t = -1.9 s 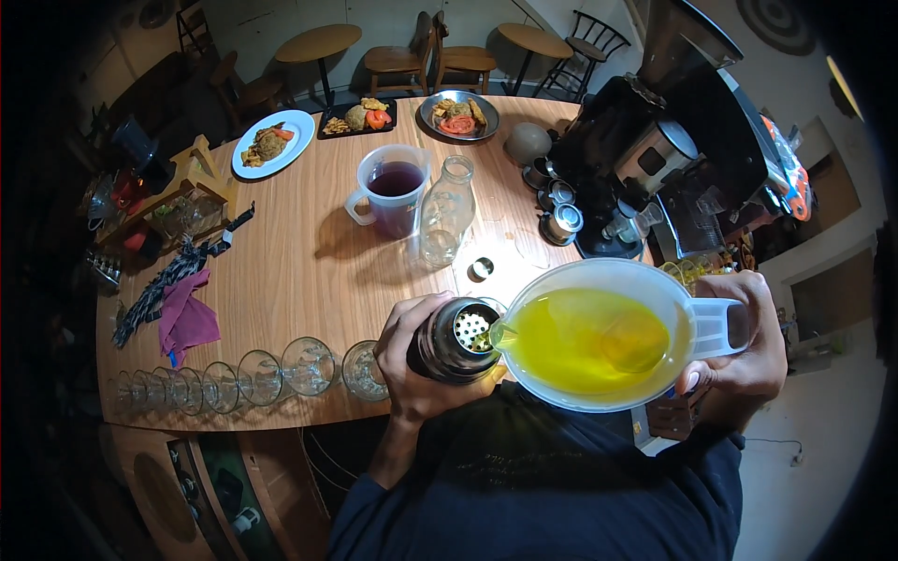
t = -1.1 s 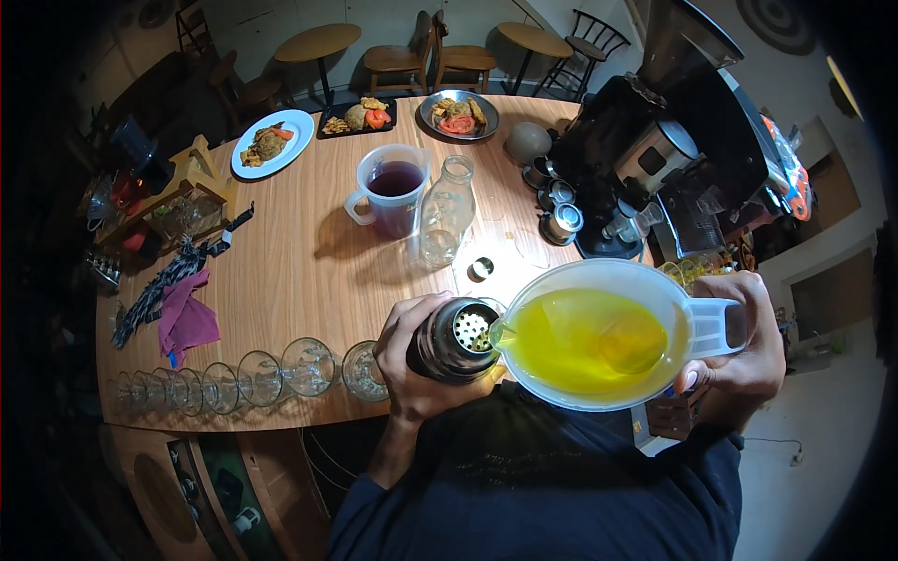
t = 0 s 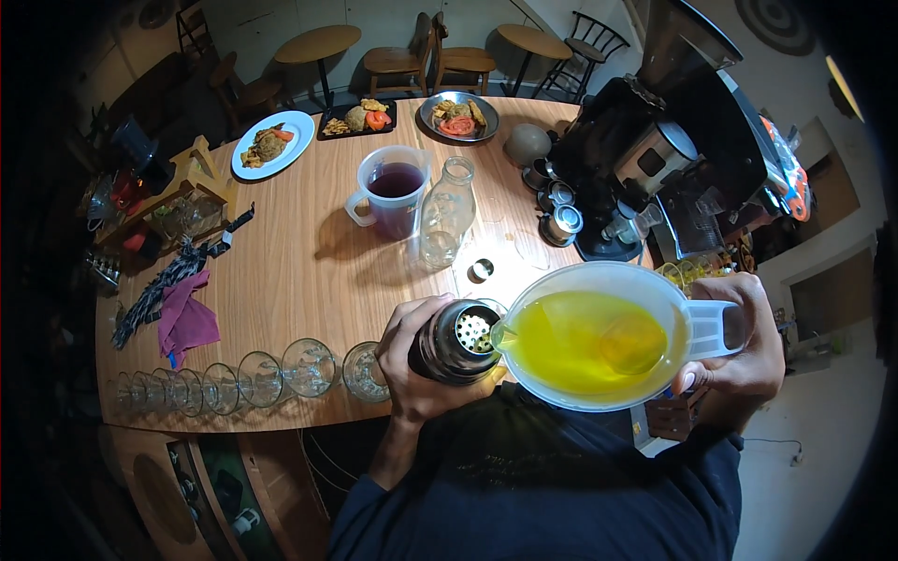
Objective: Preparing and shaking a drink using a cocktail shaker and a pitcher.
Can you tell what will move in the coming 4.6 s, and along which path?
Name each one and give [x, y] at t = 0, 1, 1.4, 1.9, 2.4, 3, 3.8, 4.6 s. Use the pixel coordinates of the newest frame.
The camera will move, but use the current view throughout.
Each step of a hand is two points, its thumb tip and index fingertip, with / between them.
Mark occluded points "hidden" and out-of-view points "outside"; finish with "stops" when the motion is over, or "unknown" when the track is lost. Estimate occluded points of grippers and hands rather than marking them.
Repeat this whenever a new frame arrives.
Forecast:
right hand: [677, 402]/[702, 286] [675, 405]/[695, 292] [673, 407]/[698, 291] [671, 407]/[697, 288] [672, 408]/[699, 290] [666, 411]/[695, 294] stops

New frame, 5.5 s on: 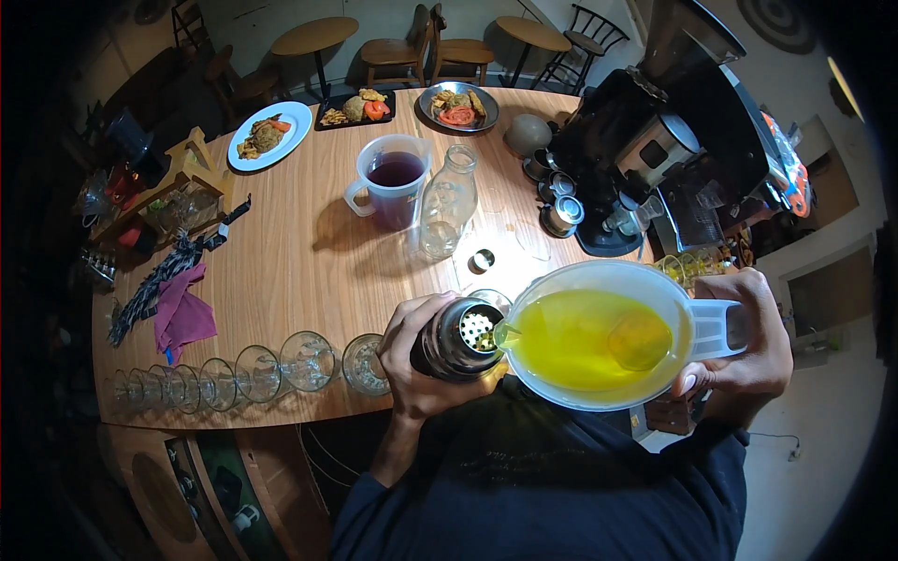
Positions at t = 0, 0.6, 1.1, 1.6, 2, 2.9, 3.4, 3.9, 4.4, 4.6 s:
right hand: [676, 412]/[697, 288] [669, 412]/[702, 285] [669, 411]/[702, 286] [669, 410]/[700, 289] [668, 406]/[702, 286] [671, 410]/[700, 288] [677, 416]/[682, 294] stops

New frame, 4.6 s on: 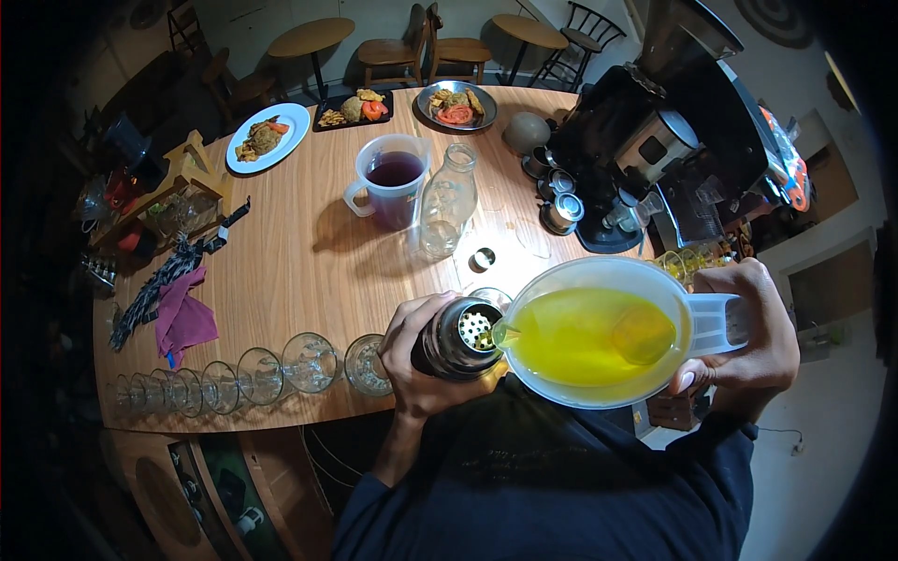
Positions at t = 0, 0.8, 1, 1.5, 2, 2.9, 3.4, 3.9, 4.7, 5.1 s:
plastic pitcher of yellow liquid: [600, 332] [598, 333] [603, 324] [617, 210] [553, 157] [502, 186] [512, 192] [522, 188] stops
steel cocktail shaker: [457, 338] [457, 340] [460, 342] [471, 346] [470, 342] [463, 338] [476, 341] [486, 348] [494, 354] [517, 349]
small steel shaker cap: [481, 258] [481, 258] [481, 258] [481, 258] [481, 258] [481, 258] [481, 258] [477, 260] [519, 225] [527, 333]
left hand: [494, 361]/[449, 297] [498, 367]/[449, 296] [501, 370]/[450, 297] [510, 378]/[458, 299] [511, 372]/[454, 295] [501, 370]/[441, 290] [513, 374]/[455, 294] [524, 381]/[463, 299] [541, 391]/[480, 308] [540, 365]/[491, 312]
right hand: [678, 411]/[687, 283] [682, 389]/[704, 275] [690, 366]/[706, 266] [710, 207]/[686, 206] [596, 148]/[592, 166] [540, 176]/[538, 191] [552, 194]/[553, 209] [476, 273]/[467, 258] [525, 240]/[512, 214] [543, 366]/[538, 317]

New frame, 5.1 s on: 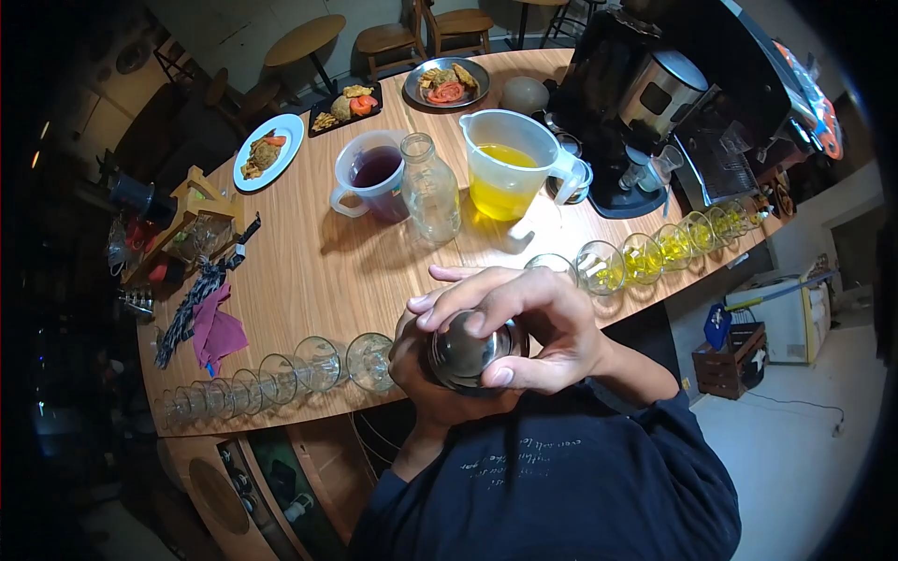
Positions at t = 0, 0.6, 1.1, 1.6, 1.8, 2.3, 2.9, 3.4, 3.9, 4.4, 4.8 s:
steel cocktail shaker: [474, 353] [469, 350] [469, 354] [487, 338] [499, 351] [589, 283] [716, 273] [581, 366] [667, 318] [623, 381] [646, 365]
small steel shaker cap: [464, 344] [459, 334] [459, 334] [488, 292] [508, 318] [591, 182] [750, 210] [606, 295] [632, 253] [604, 305] [636, 275]
left hand: [518, 363]/[462, 309] [509, 394]/[440, 305] [501, 398]/[457, 308] [517, 386]/[458, 266] [504, 370]/[426, 264] [542, 456]/[410, 221] [589, 383]/[515, 236] [542, 354]/[528, 259] [635, 429]/[550, 291] [642, 455]/[587, 320] [621, 431]/[600, 286]
right hand: [482, 379]/[469, 329] [554, 423]/[453, 340] [535, 454]/[452, 344] [486, 408]/[483, 298] [486, 422]/[509, 327] [640, 269]/[568, 164] [765, 259]/[720, 192] [600, 332]/[568, 297] [681, 285]/[607, 253] [635, 364]/[577, 294] [671, 342]/[600, 295]

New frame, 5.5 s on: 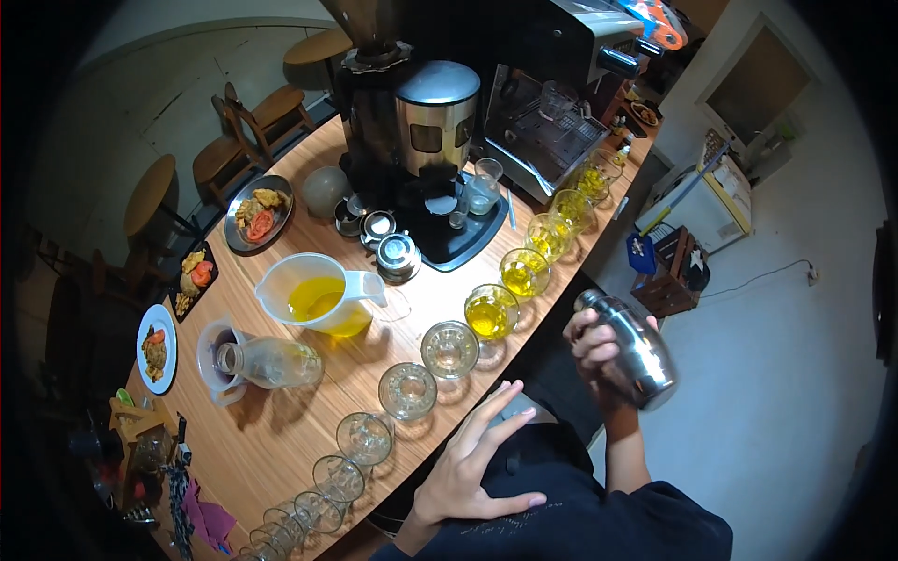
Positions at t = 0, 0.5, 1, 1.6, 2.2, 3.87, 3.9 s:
steel cocktail shaker: [630, 353] [610, 355] [587, 352] [552, 396] [543, 367] [473, 380] [478, 394]
small steel shaker cap: [589, 303] [590, 307] [619, 306] [504, 352] [619, 306] [396, 328] [411, 344]
left hand: [544, 497]/[533, 410] [543, 465]/[539, 402] [543, 443]/[538, 390] [535, 468]/[487, 341] [506, 511]/[425, 366] [401, 514]/[374, 402] [401, 515]/[375, 405]
right hand: [649, 320]/[598, 307] [641, 324]/[587, 306] [625, 323]/[579, 312] [560, 345]/[498, 351] [569, 384]/[585, 272] [501, 318]/[409, 317] [498, 338]/[418, 339]

